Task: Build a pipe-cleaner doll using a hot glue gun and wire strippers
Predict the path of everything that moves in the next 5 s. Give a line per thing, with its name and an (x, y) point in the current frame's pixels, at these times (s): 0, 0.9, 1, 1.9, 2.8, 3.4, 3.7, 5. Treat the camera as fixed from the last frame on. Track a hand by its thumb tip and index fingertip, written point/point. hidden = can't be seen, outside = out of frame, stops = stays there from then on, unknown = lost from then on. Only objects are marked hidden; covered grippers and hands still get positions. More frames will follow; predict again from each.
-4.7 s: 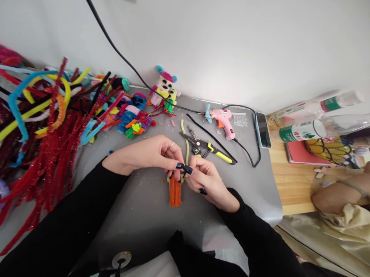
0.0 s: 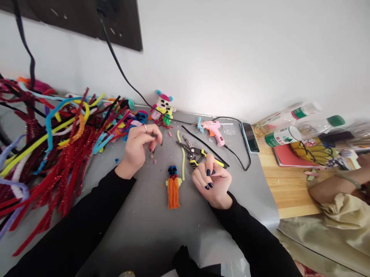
blue striped pipe-cleaner doll: (138, 121) hidden hidden hidden (134, 133) (133, 130) stops
right hand: (207, 172)/(213, 175) (218, 154)/(217, 169) (217, 155)/(217, 169) (212, 168)/(215, 180) (210, 170)/(213, 187) (210, 170)/(213, 185) (210, 170)/(213, 186) (206, 171)/(211, 186)

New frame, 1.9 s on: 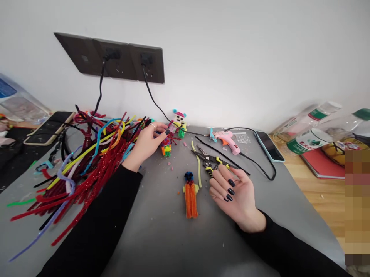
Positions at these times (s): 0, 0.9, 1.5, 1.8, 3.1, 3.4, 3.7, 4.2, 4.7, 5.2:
orange pipe-cleaner doll with blue head: (191, 195) (191, 195) (191, 195) (191, 195) (191, 185) (164, 123) (156, 122) (125, 111) (123, 112) (128, 108)
left hand: (167, 133)/(167, 129) (163, 128)/(162, 123) (138, 121)/(138, 115) (140, 120)/(146, 114) (184, 185)/(190, 179) (164, 135)/(159, 123) (160, 130)/(150, 118) (124, 101)/(129, 105) (119, 112)/(120, 106) (121, 110)/(125, 104)
right hand: (228, 167)/(234, 184) (227, 170)/(234, 191) (227, 170)/(233, 190) (227, 170)/(234, 191) (222, 172)/(230, 191) (222, 175)/(230, 192) (220, 175)/(228, 191) (220, 175)/(226, 190) (219, 177)/(226, 192) (221, 181)/(227, 194)

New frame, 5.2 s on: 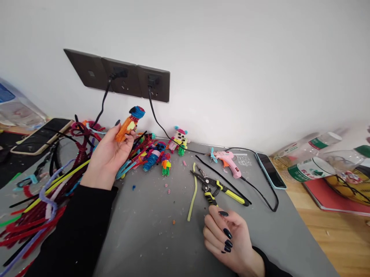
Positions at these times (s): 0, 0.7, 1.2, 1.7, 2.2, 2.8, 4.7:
orange pipe-cleaner doll with blue head: (129, 125) (137, 124) (153, 138) (181, 159) (184, 164) stops
clear water bottle with green cap: (338, 160) (338, 160) (338, 160) (338, 160) (290, 201) (322, 157) hidden
left hand: (122, 126)/(127, 120) (137, 130)/(135, 122) (154, 142)/(154, 134) (186, 168)/(176, 146) (190, 172)/(181, 152) (189, 170)/(179, 149) (187, 170)/(181, 150)
right hand: (222, 215)/(228, 230) (232, 215)/(239, 231) (218, 228)/(224, 240) (207, 229)/(214, 236) (276, 190)/(262, 166) (299, 158)/(320, 156) unknown

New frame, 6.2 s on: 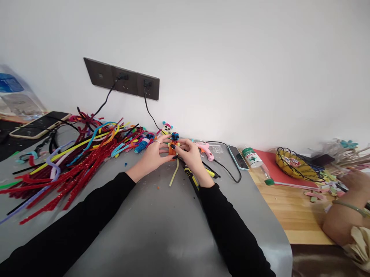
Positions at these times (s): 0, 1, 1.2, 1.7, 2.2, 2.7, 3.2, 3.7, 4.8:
orange pipe-cleaner doll with blue head: (173, 145) (169, 155) (169, 155) (166, 157) (167, 157) (166, 161) (161, 166) stops
bunch of colorful pipe cleaners: (80, 155) (75, 161) (78, 158) (77, 156) (76, 160) (74, 160) (75, 161) (78, 161) (84, 157)
left hand: (174, 155)/(172, 136) (123, 129)/(126, 133) (122, 122)/(124, 121) (121, 122)/(121, 119) (124, 129)/(123, 128) (119, 127)/(121, 132) (118, 129)/(123, 131) (129, 131)/(129, 138) (156, 150)/(158, 150)
right hand: (172, 145)/(175, 143) (166, 151)/(171, 149) (166, 152)/(170, 149) (163, 154)/(168, 151) (164, 152)/(168, 151) (162, 154)/(167, 153) (161, 160)/(164, 159) (165, 157)/(165, 156) (177, 139)/(178, 144)

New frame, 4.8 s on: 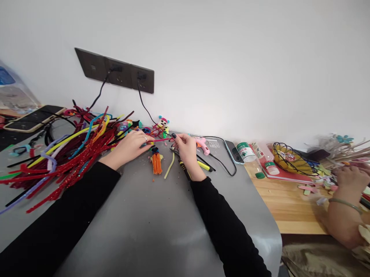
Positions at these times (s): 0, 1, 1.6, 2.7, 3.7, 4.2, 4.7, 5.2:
hot pink pipe cleaner: (157, 140) (174, 112) (174, 110) (165, 113) (156, 129) (174, 128) (185, 135) (184, 135)
left hand: (151, 144)/(154, 144) (134, 128)/(139, 124) (188, 141)/(182, 146) (179, 142)/(179, 139) (138, 116)/(143, 119) (150, 118)/(153, 123) (165, 130)/(164, 128) (166, 131)/(163, 132)
right hand: (171, 133)/(173, 138) (209, 124)/(208, 129) (209, 125)/(209, 129) (194, 125)/(193, 128) (192, 130)/(194, 135) (185, 128)/(183, 130) (176, 130)/(178, 136) (173, 132)/(175, 136)

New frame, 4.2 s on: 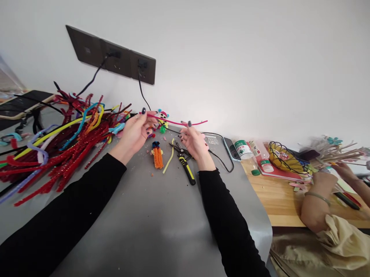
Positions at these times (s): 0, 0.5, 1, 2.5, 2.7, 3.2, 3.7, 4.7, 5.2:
hot pink pipe cleaner: (175, 123) (186, 131) (185, 131) (185, 131) (184, 130) (187, 129) (185, 129) (186, 129) (193, 128)
left hand: (150, 111)/(154, 117) (166, 124)/(165, 122) (167, 126)/(164, 126) (169, 130)/(167, 129) (169, 130)/(167, 129) (169, 132)/(168, 130) (169, 131)/(167, 128) (168, 131)/(167, 129) (169, 135)/(167, 132)
right hand: (187, 123)/(184, 125) (177, 125)/(179, 132) (174, 127)/(176, 131) (174, 127)/(174, 132) (173, 127)/(173, 132) (176, 127)/(179, 134) stops

